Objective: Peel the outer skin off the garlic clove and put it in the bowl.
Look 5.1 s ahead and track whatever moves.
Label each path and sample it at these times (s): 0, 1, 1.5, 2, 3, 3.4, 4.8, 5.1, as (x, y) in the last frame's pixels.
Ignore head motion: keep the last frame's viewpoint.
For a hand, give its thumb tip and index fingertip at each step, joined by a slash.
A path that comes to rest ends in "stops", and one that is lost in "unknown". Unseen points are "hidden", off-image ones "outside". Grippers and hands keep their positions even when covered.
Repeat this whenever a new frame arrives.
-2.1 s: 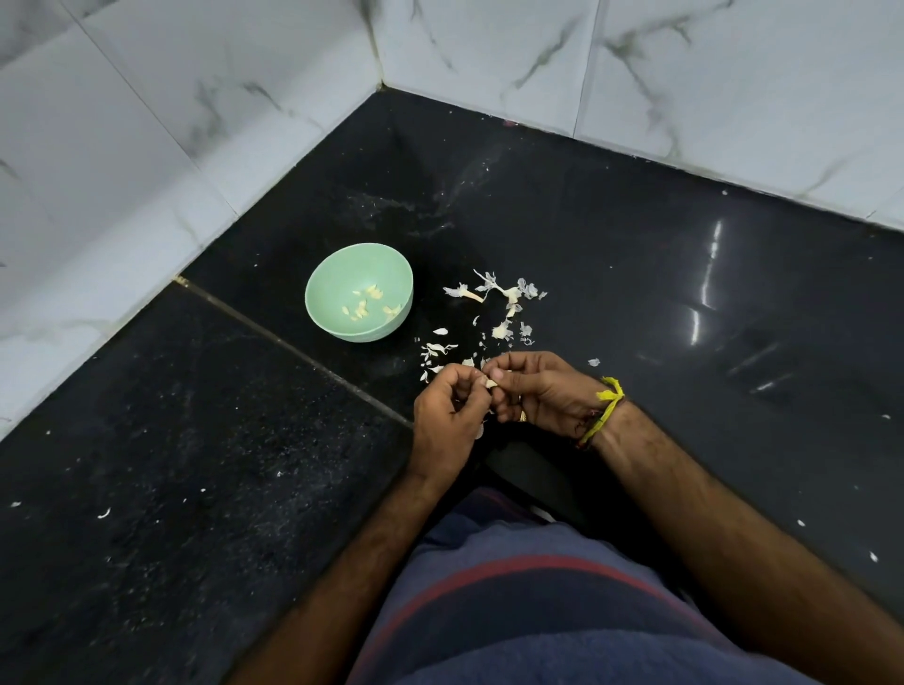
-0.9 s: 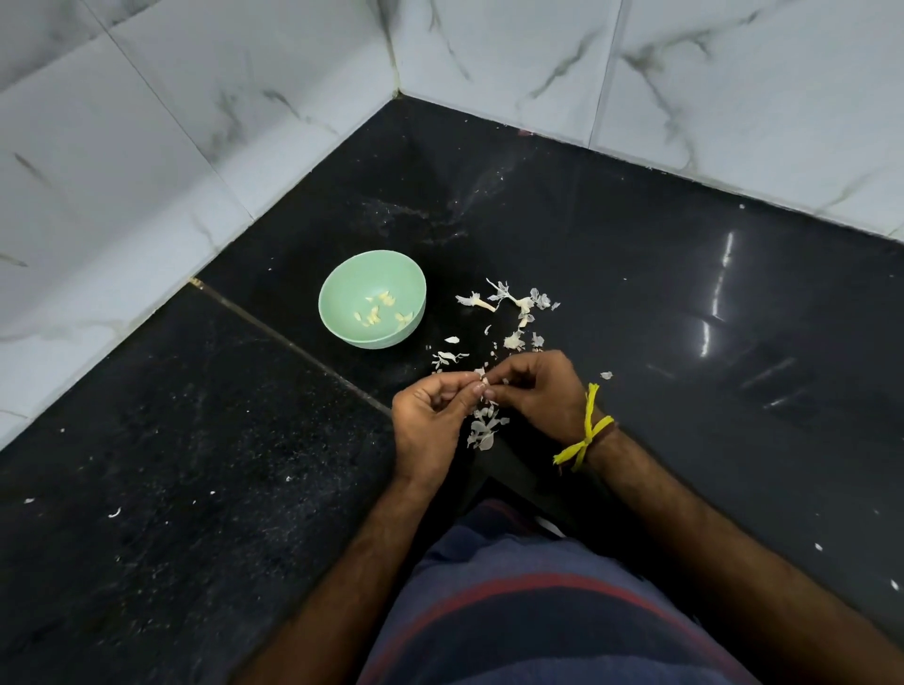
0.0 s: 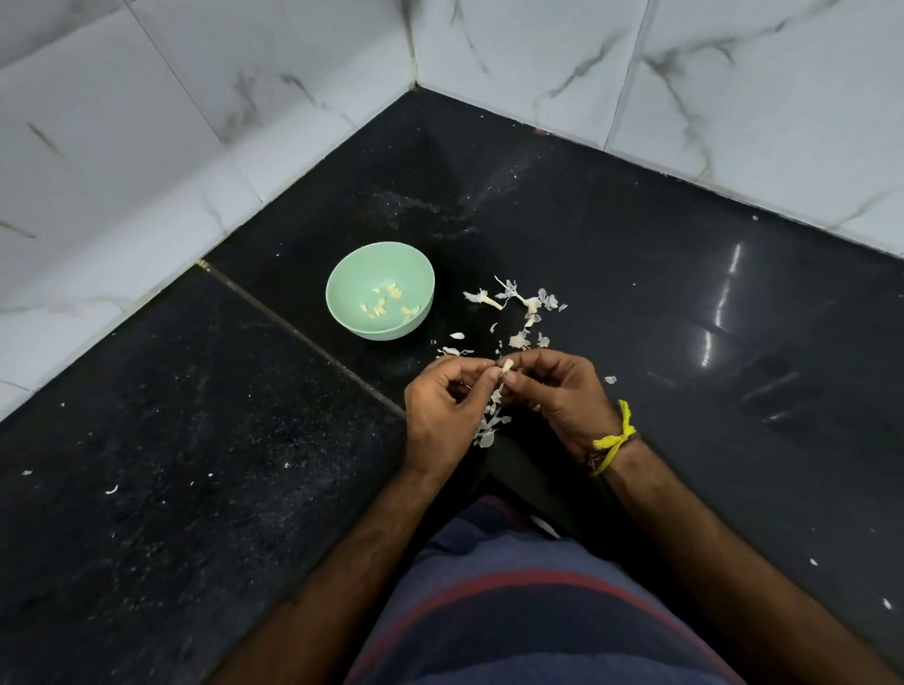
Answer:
small pale garlic clove: (507, 366) (493, 377) (497, 376) (498, 371) (494, 374) (485, 372) (476, 362) (497, 374)
left hand: (494, 371)/(494, 365) (487, 378)/(486, 377) (492, 372)/(490, 372) (488, 372)/(490, 373) (488, 376)/(493, 379) (487, 378)/(486, 387) (473, 369)/(473, 358) (483, 373)/(493, 380)

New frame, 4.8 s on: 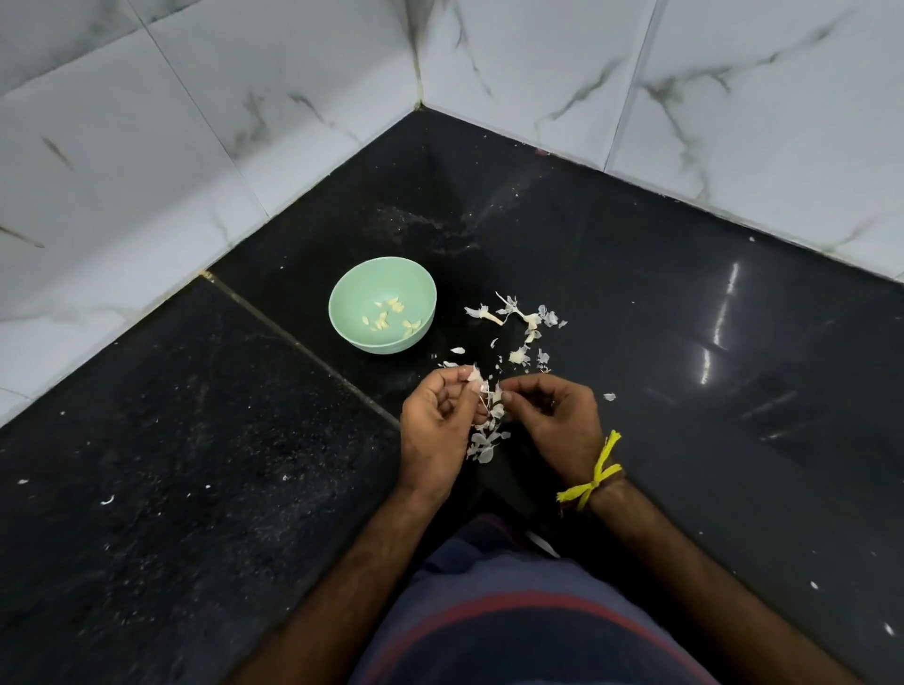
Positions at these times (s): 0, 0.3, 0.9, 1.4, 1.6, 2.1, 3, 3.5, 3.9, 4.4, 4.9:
small pale garlic clove: (476, 377) (498, 390) (488, 391) (491, 388) (496, 387) (496, 395) (512, 381) (450, 316) hidden hidden hidden
left hand: (474, 384)/(474, 374) (483, 388)/(493, 395) (483, 390)/(481, 391) (470, 391)/(473, 390) (474, 385)/(477, 386) (493, 402)/(491, 393) (466, 391)/(466, 404) (472, 395)/(467, 392) (467, 383)/(465, 393) (463, 400)/(464, 398) (491, 392)/(479, 396)
right hand: (503, 395)/(502, 385) (510, 391)/(508, 384) (497, 394)/(493, 388) (500, 391)/(494, 383) (505, 389)/(499, 381) (499, 399)/(500, 390) (517, 378)/(516, 377) (455, 310)/(455, 308) (405, 282)/(397, 279) (492, 313)/(486, 306) (564, 343)/(556, 338)

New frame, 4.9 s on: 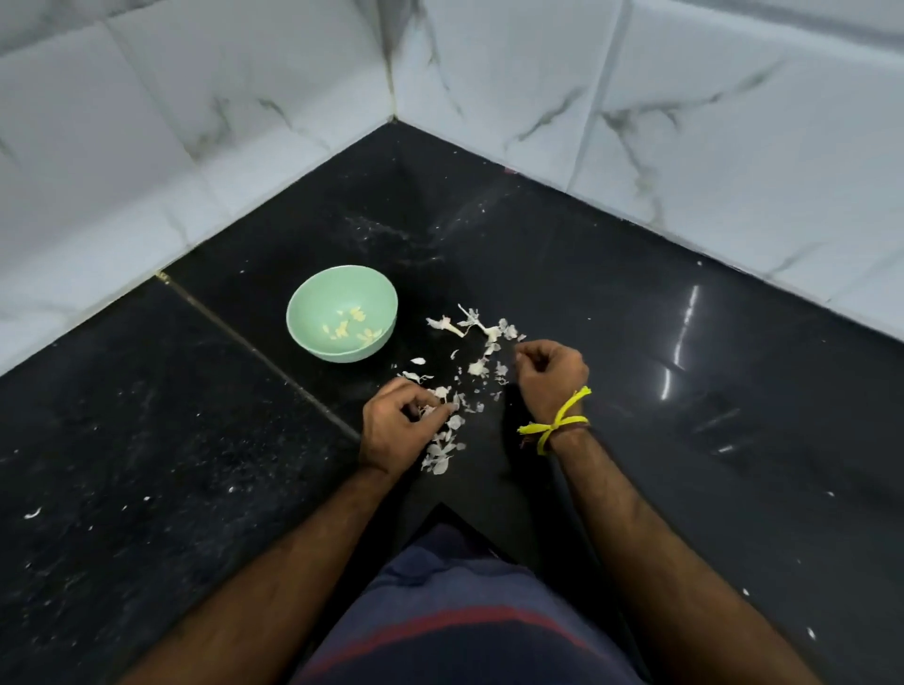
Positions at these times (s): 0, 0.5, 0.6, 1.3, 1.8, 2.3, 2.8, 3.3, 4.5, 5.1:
small white garlic clove: (477, 369) (477, 369) (477, 369) (485, 365) (488, 354) (492, 365) (489, 394) (481, 423) (474, 420) (485, 426)
left hand: (448, 403)/(436, 407) (439, 389)/(437, 396) (439, 390)/(437, 395) (441, 387)/(440, 386) (441, 389)/(439, 389) (441, 386)/(437, 391) (446, 406)/(441, 406) (451, 414)/(445, 418) stops
right hand: (521, 356)/(513, 351) (503, 328)/(496, 330) (493, 336)/(493, 338) (495, 366)/(493, 370) (489, 359)/(481, 358) (505, 356)/(493, 354) (492, 396)/(494, 393) (486, 425)/(482, 422) (478, 423)/(477, 427) (489, 429)/(483, 424)

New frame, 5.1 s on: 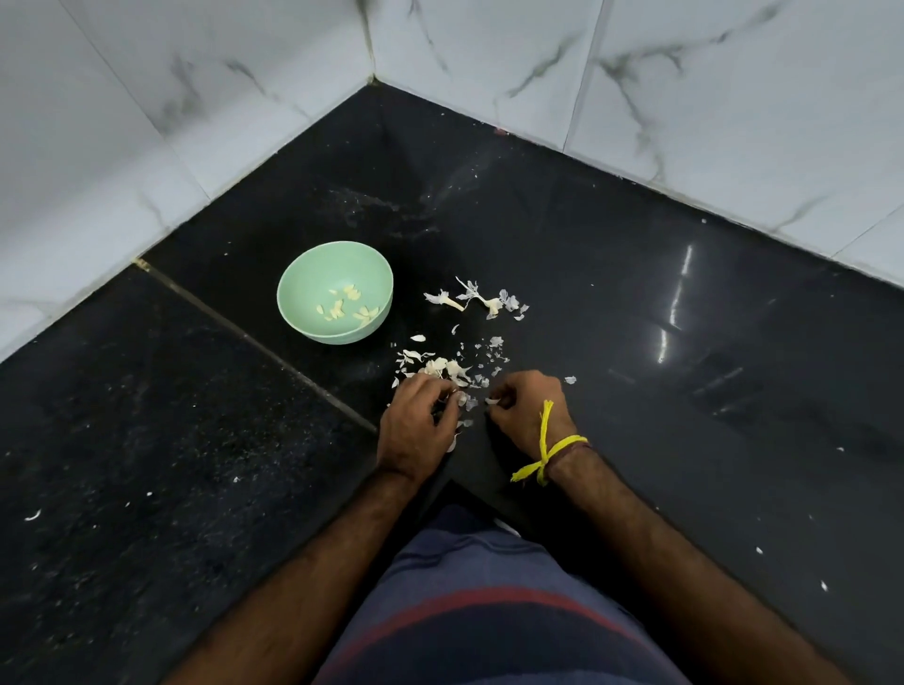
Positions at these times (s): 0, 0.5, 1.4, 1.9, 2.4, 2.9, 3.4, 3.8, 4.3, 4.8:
small white garlic clove: (492, 401) (484, 390) (485, 409) (483, 410) (486, 380) (485, 377) (482, 380) (478, 382) (464, 371) (470, 372)
left hand: (457, 394)/(452, 394) (456, 396)/(452, 394) (456, 394)/(449, 395) (455, 394)/(449, 395) (484, 386)/(481, 368) (479, 385)/(480, 375) (478, 387)/(479, 384) (468, 383)/(472, 380) (462, 368)/(465, 381) (471, 374)/(466, 384)
right hand: (496, 404)/(489, 399) (487, 396)/(482, 396) (496, 409)/(485, 413) (495, 412)/(488, 411) (489, 382)/(486, 382) (491, 372)/(490, 375) (485, 372)/(482, 387) (479, 372)/(477, 386) (471, 378)/(472, 368) (469, 380)/(470, 374)

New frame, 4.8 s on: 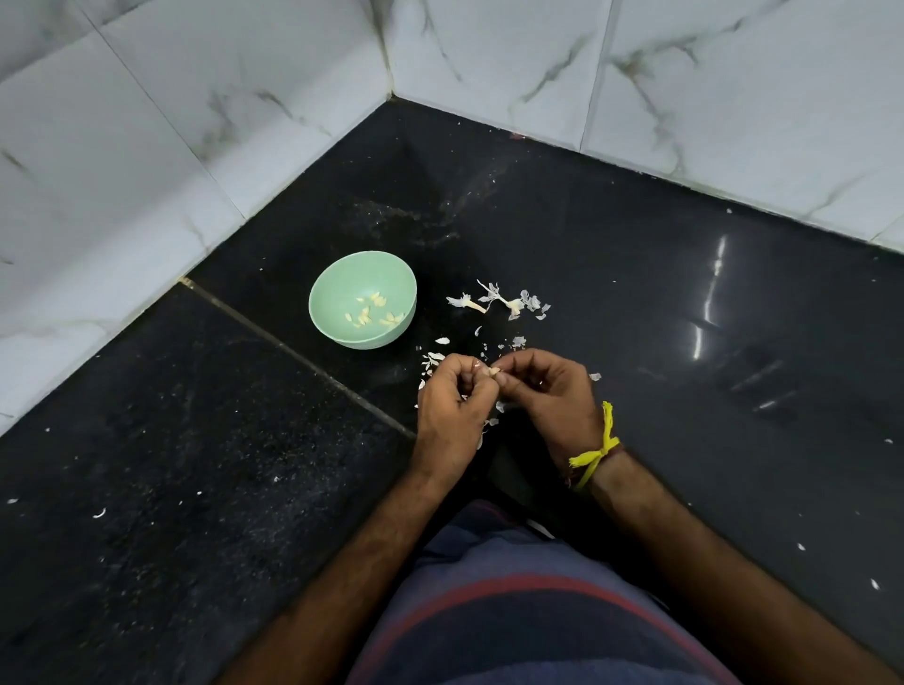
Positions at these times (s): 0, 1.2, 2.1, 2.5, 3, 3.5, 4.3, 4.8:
small white garlic clove: (493, 370) (491, 362) (488, 368) (485, 368) (487, 370) (485, 373) (494, 368) (470, 330)
left hand: (494, 372)/(490, 382) (484, 370)/(484, 370) (479, 376)/(480, 377) (481, 374)/(477, 377) (484, 374)/(483, 376) (487, 375)/(487, 384) (457, 368)/(462, 396) (454, 374)/(455, 391)
right hand: (493, 379)/(493, 372) (496, 370)/(491, 362) (492, 373)/(484, 364) (489, 375)/(483, 365) (494, 371)/(485, 355) (489, 375)/(490, 369) (505, 364)/(502, 359) (473, 342)/(472, 339)

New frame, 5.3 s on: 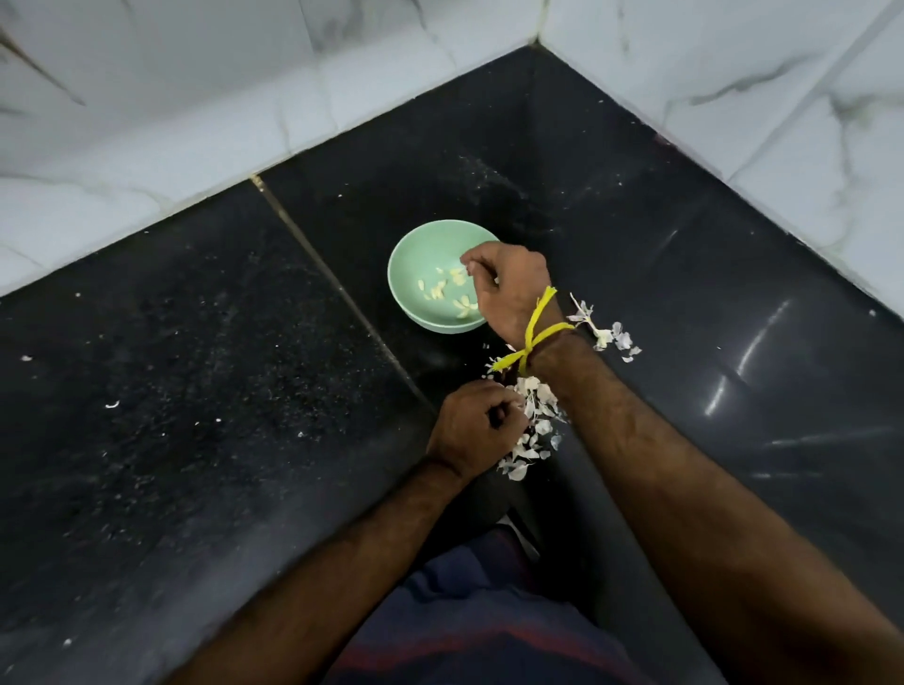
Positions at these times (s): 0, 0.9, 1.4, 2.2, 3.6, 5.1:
small unpeeled garlic clove: hidden hidden hidden (618, 330) (591, 425) (580, 449)
left hand: (513, 401)/(519, 402) (537, 411)/(514, 406) (537, 395)/(531, 396) (539, 392)/(535, 386) (551, 435)/(540, 441) (547, 434)/(542, 431)
right hand: (475, 264)/(464, 259) (599, 376)/(595, 366) (641, 372)/(636, 370) (617, 335)/(620, 326) (591, 431)/(593, 430) (587, 448)/(587, 454)

